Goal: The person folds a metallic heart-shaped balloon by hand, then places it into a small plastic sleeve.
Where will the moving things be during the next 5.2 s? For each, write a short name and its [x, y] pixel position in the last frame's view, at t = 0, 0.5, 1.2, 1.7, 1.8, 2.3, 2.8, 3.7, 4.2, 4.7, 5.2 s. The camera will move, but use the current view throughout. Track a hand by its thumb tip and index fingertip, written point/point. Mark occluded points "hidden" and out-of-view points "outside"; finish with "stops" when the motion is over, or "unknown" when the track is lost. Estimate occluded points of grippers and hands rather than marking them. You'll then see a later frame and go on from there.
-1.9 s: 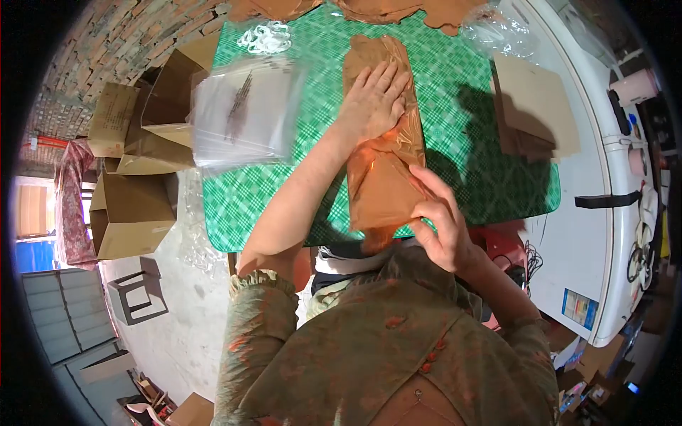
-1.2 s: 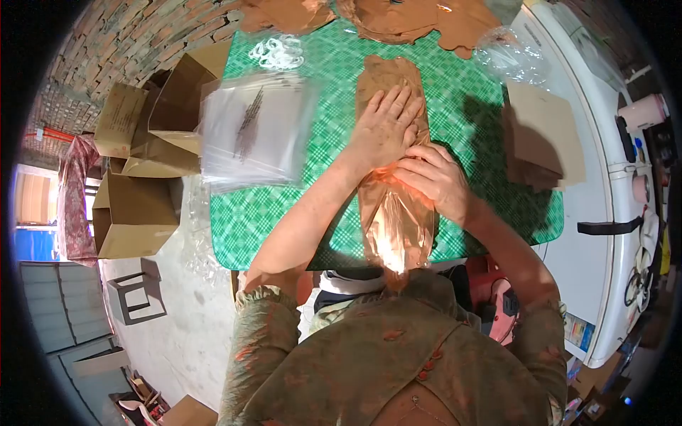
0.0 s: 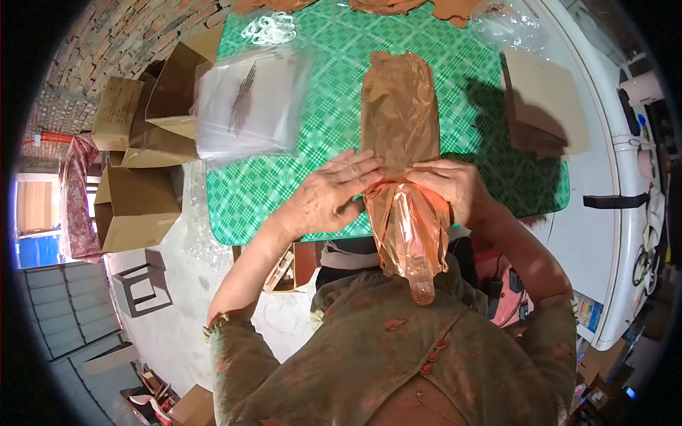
rose-gold foil balloon: [402, 170] [403, 112] [399, 95] [397, 94] [397, 94] [398, 93] [398, 98] stops
left hand: [350, 197]/[383, 172] [377, 163]/[372, 160] [365, 153]/[355, 150] [363, 142]/[355, 143] [363, 140]/[355, 142] [364, 137]/[355, 140] [366, 152]/[357, 146] [367, 149]/[358, 145] [365, 146]/[357, 143] [364, 141]/[357, 142] [371, 140]/[362, 124]
right hand: [420, 201]/[413, 175] [420, 143]/[416, 142] [411, 115]/[423, 131] [408, 112]/[412, 122] [408, 112]/[413, 122] [413, 116]/[413, 113] [438, 145]/[446, 138] [436, 140]/[443, 152] [436, 140]/[443, 149] [436, 141]/[444, 150] [434, 138]/[440, 144]

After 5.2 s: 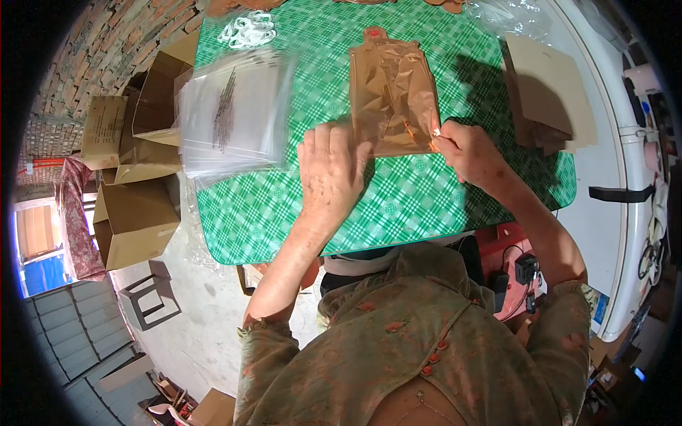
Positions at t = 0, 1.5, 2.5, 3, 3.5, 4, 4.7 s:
rose-gold foil balloon: [393, 99] [390, 84] [399, 86] [403, 82] [401, 89] stops
left hand: [365, 148]/[355, 131] [428, 174]/[433, 137] [431, 176]/[425, 109] [415, 132]/[414, 84] [412, 106]/[417, 71] [413, 107]/[420, 80] [417, 118]/[418, 82]
right hand: [434, 140]/[440, 145] [420, 122]/[419, 82] [438, 136]/[427, 108] [441, 134]/[430, 106] [437, 138]/[422, 115] [442, 147]/[429, 127] [449, 159]/[449, 116]

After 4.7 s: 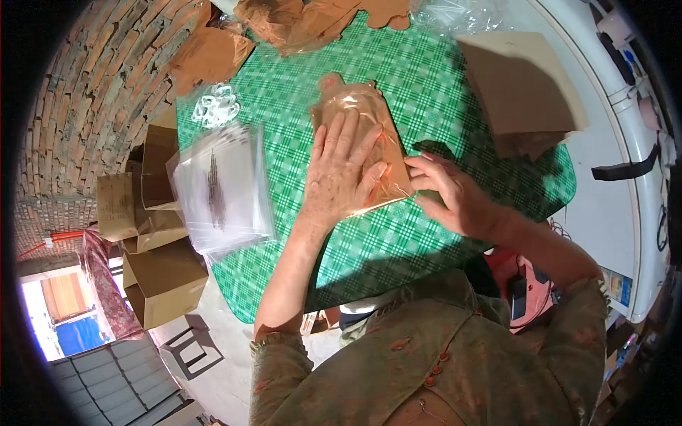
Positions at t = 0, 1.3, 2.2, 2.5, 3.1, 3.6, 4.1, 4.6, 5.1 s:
rose-gold foil balloon: [359, 147] [357, 149] [357, 145] [326, 126] [385, 265] [390, 261] [391, 258] [385, 265] [389, 256]
left hand: [384, 166]/[377, 126] [380, 167]/[372, 129] [372, 161]/[342, 116] [317, 142]/[255, 109] [364, 298]/[375, 284] [374, 298]/[380, 287] [379, 297]/[386, 285] [361, 247]/[343, 205] [372, 237]/[358, 198]
right hand: [422, 201]/[410, 161] [381, 117]/[384, 102] [354, 104]/[362, 91] [349, 95]/[355, 86] [426, 280]/[416, 276] [435, 278]/[420, 273] [439, 277]/[422, 276] [396, 246]/[372, 207] [404, 242]/[385, 193]

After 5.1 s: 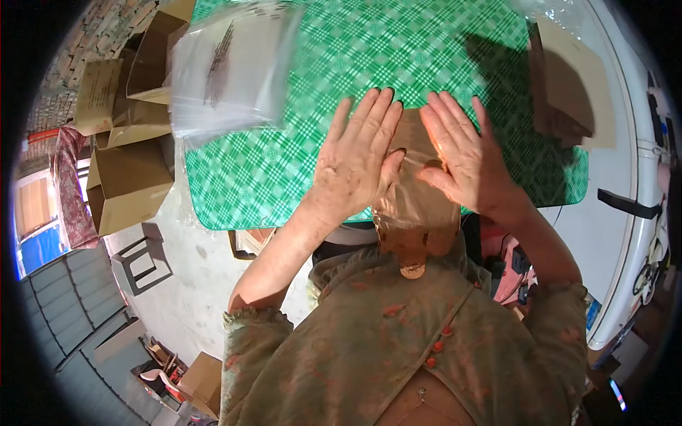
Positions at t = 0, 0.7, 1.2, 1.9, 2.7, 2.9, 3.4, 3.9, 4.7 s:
rose-gold foil balloon: [411, 179] [417, 186] [406, 181] [405, 162] [405, 143] [404, 139] [401, 138] stops
left hand: [399, 153]/[399, 103] [400, 157]/[402, 107] [356, 240]/[376, 202] [371, 226]/[383, 198] [373, 193]/[367, 182] [374, 184]/[365, 177] [371, 188]/[360, 179] [368, 172]/[361, 173] [423, 213]/[428, 142]
right hand: [428, 171]/[430, 109] [452, 221]/[441, 212] [442, 224]/[431, 207] [448, 210]/[445, 199] [449, 187]/[452, 185] [445, 183]/[452, 184] [448, 180]/[451, 175] [448, 173]/[449, 170] [445, 167]/[446, 166]

